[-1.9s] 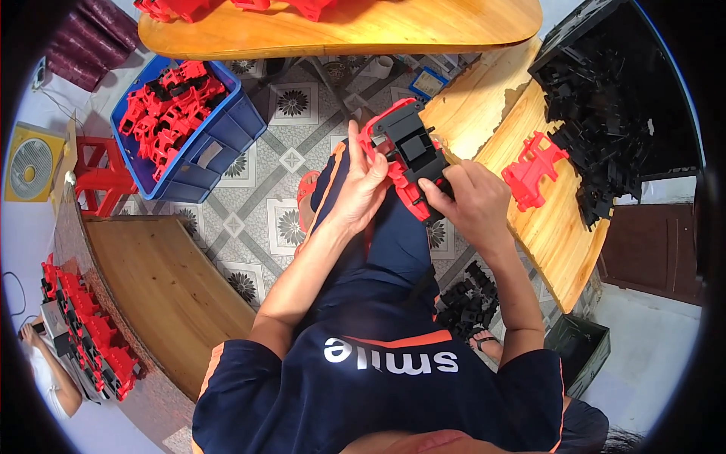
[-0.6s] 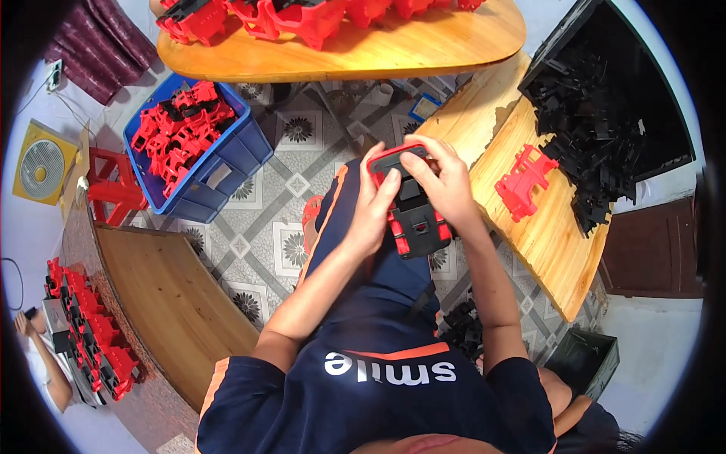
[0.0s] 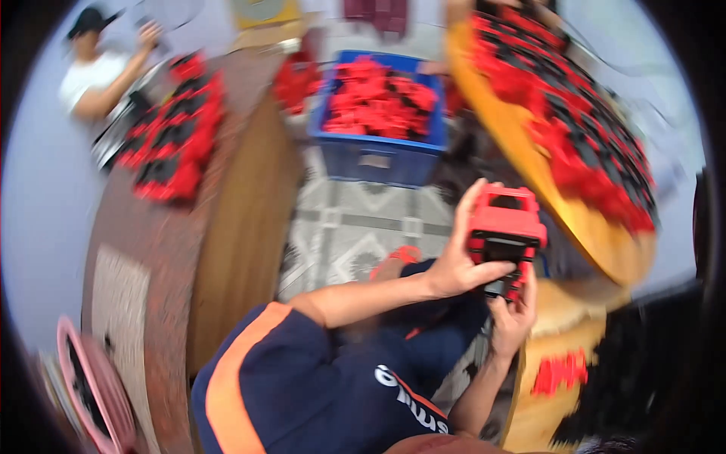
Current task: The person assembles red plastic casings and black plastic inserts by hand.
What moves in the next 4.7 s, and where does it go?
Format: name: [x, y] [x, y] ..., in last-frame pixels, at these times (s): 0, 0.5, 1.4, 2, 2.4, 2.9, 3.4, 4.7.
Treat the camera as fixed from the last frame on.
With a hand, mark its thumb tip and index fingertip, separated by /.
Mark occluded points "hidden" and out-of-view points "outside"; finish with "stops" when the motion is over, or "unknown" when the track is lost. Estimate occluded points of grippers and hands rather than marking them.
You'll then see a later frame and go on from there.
red casing with black insert fitted: [505, 236] [94, 145] hidden hidden hidden hidden hidden hidden
red plastic casing: [560, 372] [560, 372] [560, 372] [560, 372] [554, 357] [522, 328] [516, 329] [521, 312]
black plastic insert: hidden hidden hidden hidden hidden [580, 357] [564, 350] [507, 328]
left hand: [509, 270]/[476, 176] [90, 143]/[83, 162] [374, 165]/[387, 125] [554, 348]/[555, 305] [546, 359]/[572, 326] [527, 295]/[534, 302] [522, 305]/[520, 294] [512, 318]/[519, 270]
right hand: [488, 290]/[521, 258] [448, 245]/[452, 218] [537, 351]/[558, 358] [603, 359]/[609, 362] [603, 333]/[608, 341] [576, 379]/[576, 378] [551, 370]/[561, 361] [533, 308]/[543, 294]

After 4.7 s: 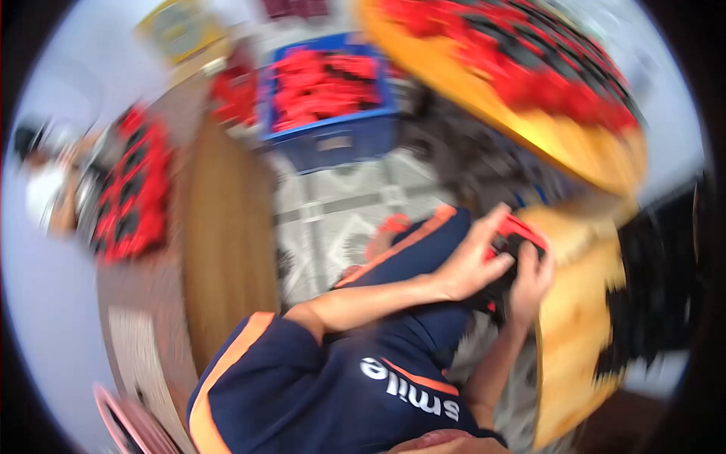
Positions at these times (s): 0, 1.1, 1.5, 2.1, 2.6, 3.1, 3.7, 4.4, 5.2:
left hand: [507, 260]/[499, 205] [205, 119]/[196, 124] [428, 102]/[434, 50] [556, 328]/[570, 324] [559, 322]/[573, 316] [549, 353]/[564, 362] [547, 378]/[559, 387] [531, 368]/[539, 375] [533, 419]/[529, 414]
right hand: [527, 243]/[535, 224] [429, 274]/[428, 256] [471, 317]/[484, 306] [490, 397]/[498, 404] [442, 300]/[448, 294] [470, 359]/[473, 362] [466, 413]/[474, 408] outside [615, 422]/[614, 417]

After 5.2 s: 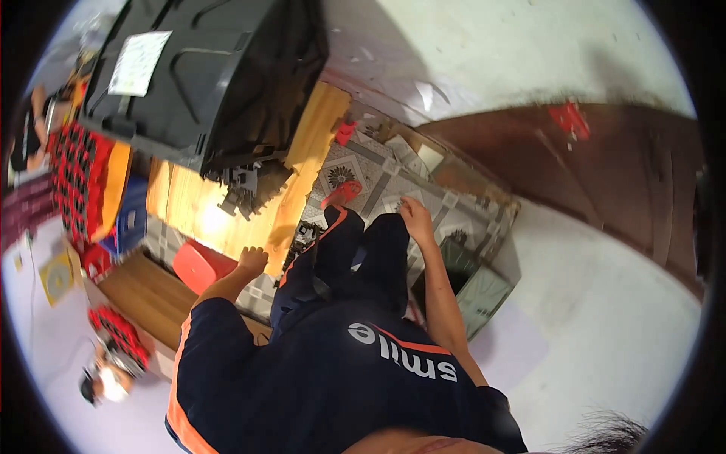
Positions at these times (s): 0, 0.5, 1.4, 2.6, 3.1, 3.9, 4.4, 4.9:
bunch of red plastic casings: hidden hidden [334, 129] [216, 242] [216, 207] [260, 238] stops
red plastic casing: hidden hidden [349, 138] [334, 158] [190, 202] hidden hidden hidden
bunch of red plastic casings: hidden hidden [300, 137] [300, 137] [300, 137] [291, 117] [288, 121] [297, 108]
left hand: [265, 262]/[262, 259] [363, 257]/[354, 245] [349, 133]/[318, 137] [224, 264]/[213, 267] [226, 244]/[211, 253] [303, 247]/[296, 255] [324, 219]/[311, 217] [323, 199]/[313, 193]
right hand: [402, 206]/[403, 198] [436, 174]/[432, 170] [352, 140]/[345, 125] [338, 174]/[323, 156] [183, 221]/[181, 210] [306, 116]/[291, 103] [300, 120]/[282, 114] [320, 112]/[311, 105]

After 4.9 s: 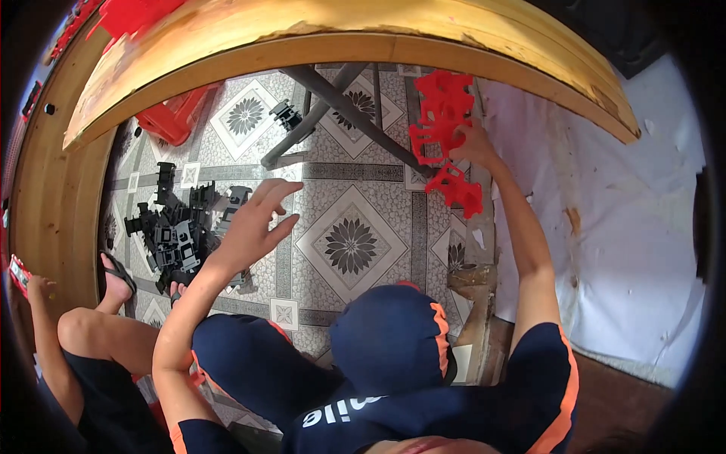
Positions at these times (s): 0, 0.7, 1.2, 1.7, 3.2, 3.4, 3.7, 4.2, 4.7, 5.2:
bunch of red plastic casings: [442, 117] [26, 182] hidden hidden hidden outside stops
red plastic casing: [456, 190] [456, 190] [456, 190] [456, 190] [507, 115] [441, 194] [273, 321] hidden hidden hidden
left hand: [297, 221]/[303, 188] [197, 246]/[186, 225] [200, 257]/[188, 235] [190, 235]/[181, 208] [323, 264]/[321, 252] [300, 308]/[301, 305] [316, 358]/[315, 351] outside [118, 375]/[118, 349] [148, 237]/[145, 248]

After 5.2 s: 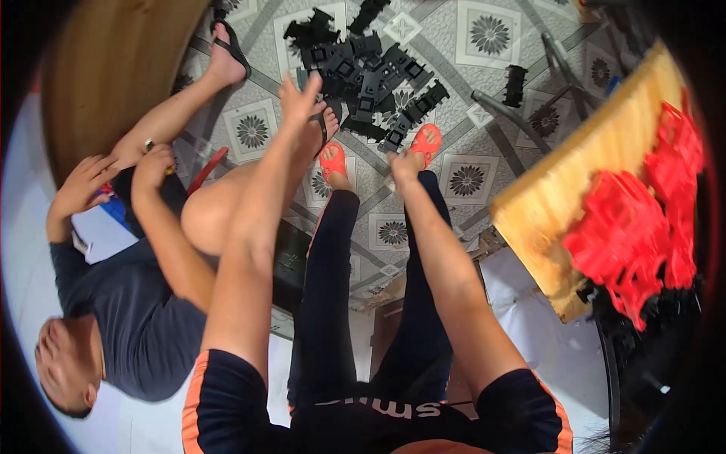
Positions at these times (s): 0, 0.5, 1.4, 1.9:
bunch of black plastic inserts: [363, 77] [363, 77] [337, 79] [329, 104]
left hand: [320, 76]/[292, 68] [253, 4]/[284, 10] [324, 62]/[297, 52] [298, 79]/[278, 68]
right hand: [387, 154]/[402, 147] [431, 111]/[427, 126] [370, 78]/[376, 76] [363, 115]/[378, 104]

